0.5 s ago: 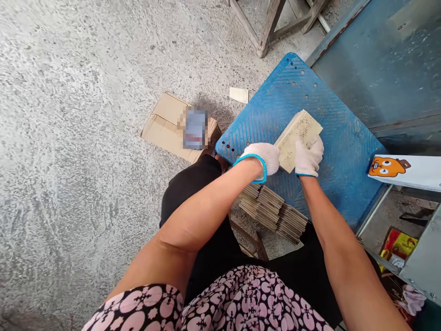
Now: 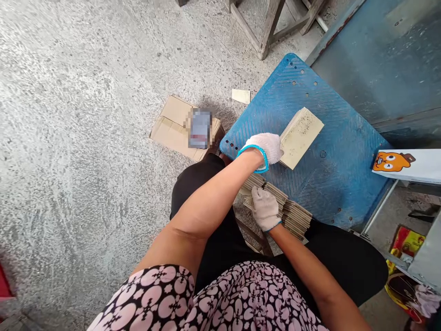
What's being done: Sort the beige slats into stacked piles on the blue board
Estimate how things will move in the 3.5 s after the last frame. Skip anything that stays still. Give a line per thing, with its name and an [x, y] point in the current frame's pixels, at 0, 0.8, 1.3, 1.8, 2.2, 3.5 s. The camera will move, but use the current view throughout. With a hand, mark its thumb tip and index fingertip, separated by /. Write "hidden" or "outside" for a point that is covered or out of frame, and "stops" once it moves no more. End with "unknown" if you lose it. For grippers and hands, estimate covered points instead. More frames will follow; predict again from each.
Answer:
beige slat: hidden hidden hidden [264, 191] [301, 173] [294, 139]
left hand: [281, 153]/[275, 148] [283, 158]/[277, 153] [284, 160]/[277, 156] [291, 156]/[281, 160] [300, 160]/[294, 168] [290, 124]/[287, 130]
right hand: [254, 198]/[252, 191] [248, 205]/[248, 192] [245, 203]/[243, 204] [288, 187]/[286, 184] [338, 172]/[334, 169] unknown

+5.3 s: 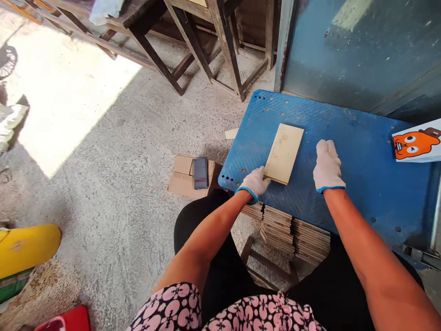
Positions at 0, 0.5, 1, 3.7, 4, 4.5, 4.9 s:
beige slat: hidden hidden hidden [285, 201] [297, 190] [297, 157] [290, 154]
left hand: [268, 180]/[264, 170] [254, 223]/[249, 211] [255, 234]/[247, 212] [268, 193]/[270, 194] [279, 195]/[289, 189] [282, 162]/[284, 156] [277, 156]/[276, 152]

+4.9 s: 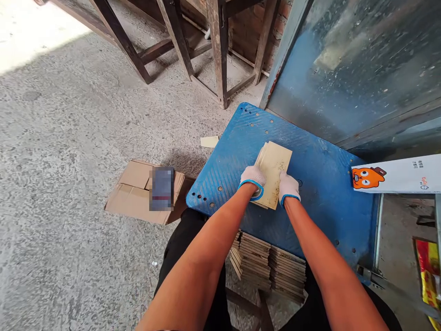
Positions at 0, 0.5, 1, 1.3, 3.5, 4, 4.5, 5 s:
beige slat: [271, 175] [270, 174] [269, 172] [266, 167] stops
beige slat: hidden hidden hidden hidden [231, 272] [239, 253] [279, 200] [276, 178]
left hand: [261, 178]/[260, 173] [258, 177]/[255, 171] [258, 178]/[255, 176] [243, 221]/[242, 221] [208, 269]/[212, 274] unknown
right hand: [280, 170]/[276, 177] [278, 173]/[274, 176] [289, 174]/[283, 181] [290, 199]/[287, 208] [250, 270]/[246, 257] [253, 257]/[252, 262] [289, 194]/[284, 196] [283, 173]/[280, 179]

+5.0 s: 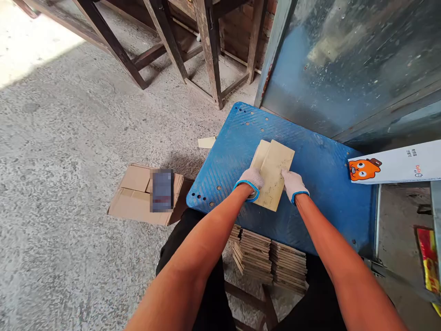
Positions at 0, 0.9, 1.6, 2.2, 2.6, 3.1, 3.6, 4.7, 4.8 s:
beige slat: [274, 175] [268, 169] [262, 169] stops
left hand: [259, 181]/[259, 179] [255, 175]/[250, 170] [257, 208]/[254, 202] [235, 211]/[234, 200] [237, 217]/[237, 207] [239, 219]/[240, 209] [236, 217]/[238, 208] [259, 177]/[261, 185] [262, 174]/[265, 182]
right hand: [280, 169]/[278, 175] [274, 164]/[277, 172] [248, 221]/[253, 225] [238, 246]/[234, 232] [235, 254]/[234, 233] [230, 258]/[228, 255] [228, 254]/[230, 257] [290, 184]/[285, 186] [280, 190]/[278, 189]

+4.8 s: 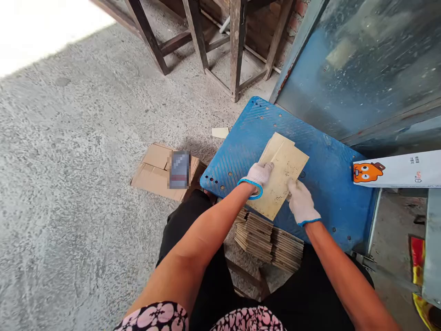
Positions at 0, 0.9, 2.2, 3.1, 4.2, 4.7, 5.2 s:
beige slat: [279, 180] [276, 162] [277, 159] [277, 159] [277, 159] [277, 159] hidden
beige slat: hidden hidden hidden hidden [228, 227] [275, 183] [271, 155]
left hand: [273, 164]/[274, 171] [278, 159]/[268, 152] [292, 154]/[290, 142] [271, 168]/[268, 157] [269, 171]/[267, 165] [272, 176]/[266, 181] [268, 144]/[270, 148]
right hand: [288, 179]/[285, 179] [281, 159]/[280, 158] unknown

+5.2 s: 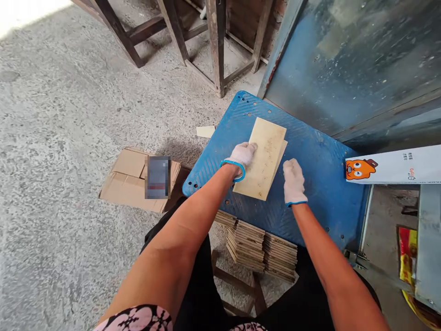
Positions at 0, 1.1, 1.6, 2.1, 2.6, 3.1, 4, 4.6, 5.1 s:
beige slat: hidden hidden hidden hidden hidden hidden [217, 243] [265, 200] [274, 168]
left hand: [256, 146]/[259, 150] [259, 155]/[253, 154] [259, 160]/[255, 162] [260, 161]/[254, 152] [238, 168]/[234, 153] [244, 163]/[239, 149] [242, 167]/[241, 159] [261, 189]/[258, 197] [265, 160]/[269, 161]
right hand: [287, 161]/[288, 160] [271, 162]/[280, 160] unknown

